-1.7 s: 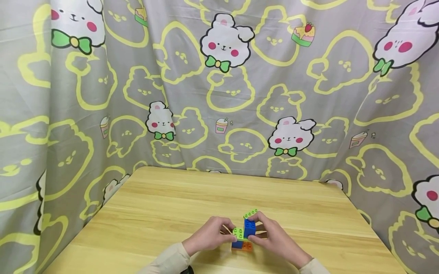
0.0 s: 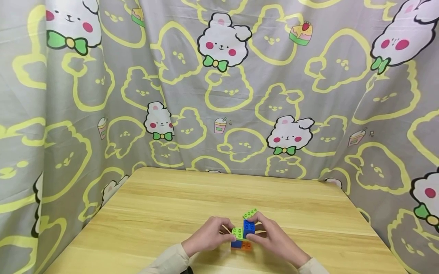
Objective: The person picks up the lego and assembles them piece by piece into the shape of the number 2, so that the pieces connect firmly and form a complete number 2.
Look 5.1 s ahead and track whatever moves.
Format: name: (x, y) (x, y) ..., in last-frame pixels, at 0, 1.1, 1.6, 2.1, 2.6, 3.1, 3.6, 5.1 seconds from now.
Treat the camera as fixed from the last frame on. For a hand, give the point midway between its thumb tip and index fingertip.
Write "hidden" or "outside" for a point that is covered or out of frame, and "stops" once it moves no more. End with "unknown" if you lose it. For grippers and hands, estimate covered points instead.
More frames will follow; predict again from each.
right hand: (247, 232) (247, 233) (248, 233) (247, 232) (246, 232) (251, 222) (255, 212) (254, 214)

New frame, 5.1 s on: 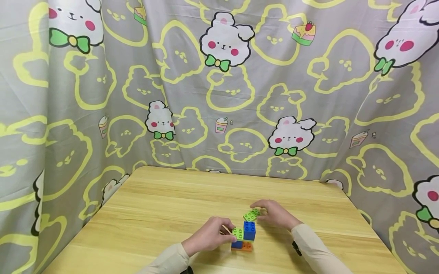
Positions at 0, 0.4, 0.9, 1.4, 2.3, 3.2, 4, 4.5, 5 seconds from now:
flat lime green lego plate: (252, 215) (252, 215) (252, 216) (252, 214) (252, 206) (246, 215) (245, 223) stops
left hand: (237, 239) (237, 239) (237, 239) (238, 239) (234, 211) (238, 215) (237, 227) stops
right hand: (255, 215) (254, 217) (255, 219) (254, 217) (255, 210) (249, 220) (248, 228) (249, 225) (250, 223)

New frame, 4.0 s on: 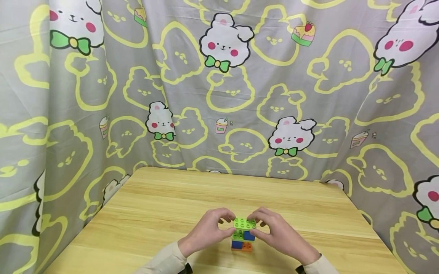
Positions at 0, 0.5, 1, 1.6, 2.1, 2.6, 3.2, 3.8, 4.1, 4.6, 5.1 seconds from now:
flat lime green lego plate: (245, 224) (244, 223) (244, 224) (244, 224) (244, 225) (244, 224) (244, 224) (244, 221) (244, 217) (243, 213) (242, 212)

